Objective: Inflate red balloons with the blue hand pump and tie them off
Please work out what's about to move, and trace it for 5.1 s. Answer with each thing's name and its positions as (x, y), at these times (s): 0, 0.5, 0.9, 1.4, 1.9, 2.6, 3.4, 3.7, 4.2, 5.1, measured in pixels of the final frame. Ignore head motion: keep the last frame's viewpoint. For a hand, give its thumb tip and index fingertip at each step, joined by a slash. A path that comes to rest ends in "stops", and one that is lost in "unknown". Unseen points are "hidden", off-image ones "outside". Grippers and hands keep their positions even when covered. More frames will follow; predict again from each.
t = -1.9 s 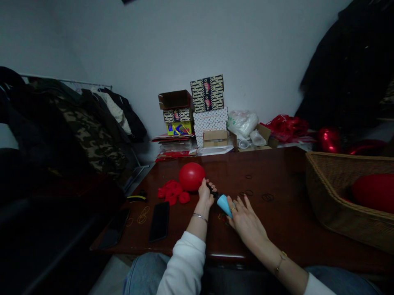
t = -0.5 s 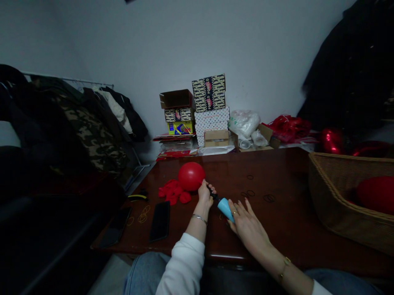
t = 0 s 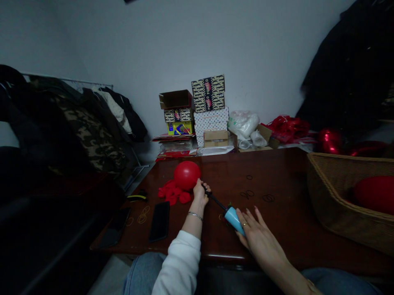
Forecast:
blue hand pump: (235, 220) (222, 204) (229, 215) (234, 220) (220, 205) (235, 224) (221, 206) (231, 219) (229, 216) (233, 219)
right hand: (240, 229)/(236, 211) (225, 214)/(225, 197) (234, 223)/(231, 206) (238, 228)/(236, 210) (224, 213)/(224, 198) (241, 234)/(237, 214) (225, 215)/(224, 199) (236, 229)/(233, 210) (234, 225)/(231, 207) (238, 231)/(235, 211)

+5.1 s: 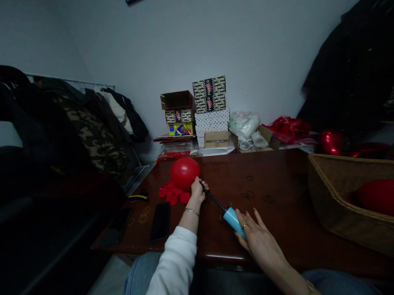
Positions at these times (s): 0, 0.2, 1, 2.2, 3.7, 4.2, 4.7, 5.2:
blue hand pump: (233, 220) (236, 224) (221, 208) (219, 205) (223, 209) (235, 223) (221, 206) (228, 217)
right hand: (238, 231)/(236, 211) (241, 235)/(238, 214) (225, 217)/(225, 201) (223, 214)/(223, 198) (228, 219)/(226, 202) (241, 234)/(238, 214) (226, 214)/(225, 198) (233, 227)/(231, 209)

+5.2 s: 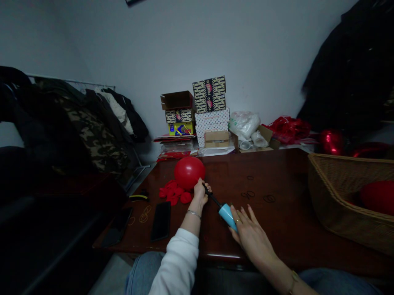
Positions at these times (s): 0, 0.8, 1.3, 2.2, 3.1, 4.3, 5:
blue hand pump: (228, 216) (221, 206) (228, 217) (219, 204) (232, 220) (233, 224) (222, 209)
right hand: (233, 226)/(231, 208) (225, 214)/(224, 199) (233, 226)/(231, 208) (223, 213)/(223, 197) (237, 229)/(233, 211) (238, 234)/(235, 216) (226, 217)/(225, 202)

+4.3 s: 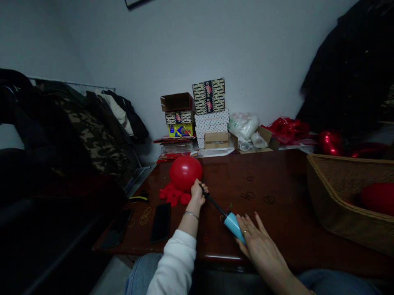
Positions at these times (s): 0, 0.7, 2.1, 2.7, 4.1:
blue hand pump: (234, 225) (222, 210) (223, 211) (234, 225) (223, 211)
left hand: (199, 179)/(200, 183) (205, 181)/(207, 185) (203, 180)/(205, 185) (201, 180)/(203, 185) (206, 181)/(209, 188)
right hand: (239, 235)/(235, 216) (227, 218)/(225, 203) (228, 220)/(226, 203) (239, 235)/(236, 216) (228, 219)/(226, 203)

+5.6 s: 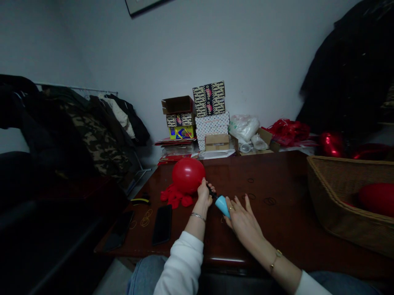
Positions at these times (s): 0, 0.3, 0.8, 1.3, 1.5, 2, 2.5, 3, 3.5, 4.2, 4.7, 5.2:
blue hand pump: (223, 206) (221, 205) (232, 217) (228, 210) (223, 206) (234, 217) (233, 215) (226, 209) (239, 221) (226, 209) (240, 223) (236, 219)
right hand: (228, 214)/(226, 199) (226, 213)/(225, 198) (237, 227)/(234, 209) (232, 218)/(230, 202) (228, 213)/(226, 198) (240, 226)/(235, 208) (237, 223)/(235, 206) (231, 217)/(229, 201) (244, 232)/(240, 213) (229, 216)/(228, 200) (246, 234)/(242, 214) (240, 226)/(237, 209)

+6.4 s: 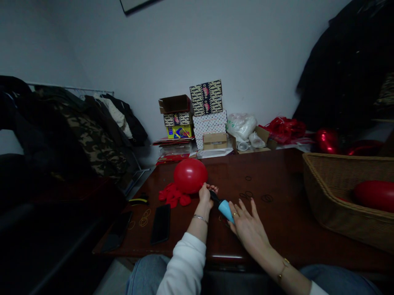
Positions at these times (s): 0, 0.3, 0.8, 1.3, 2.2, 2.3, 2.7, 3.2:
inflated red balloon: (190, 175) (185, 175) (190, 176) (194, 177) (200, 170) (203, 167) (200, 172) (223, 186)
blue hand pump: (227, 211) (238, 215) (256, 203) (255, 206) (254, 212) stops
left hand: (205, 182)/(208, 186) (200, 182)/(204, 186) (205, 185)/(207, 190) (208, 188)/(210, 194) (207, 187)/(206, 193) (203, 185)/(203, 190) (204, 192)/(200, 196) (204, 192)/(203, 197)
right hand: (231, 218)/(230, 203) (242, 222)/(241, 206) (261, 211)/(262, 199) unknown

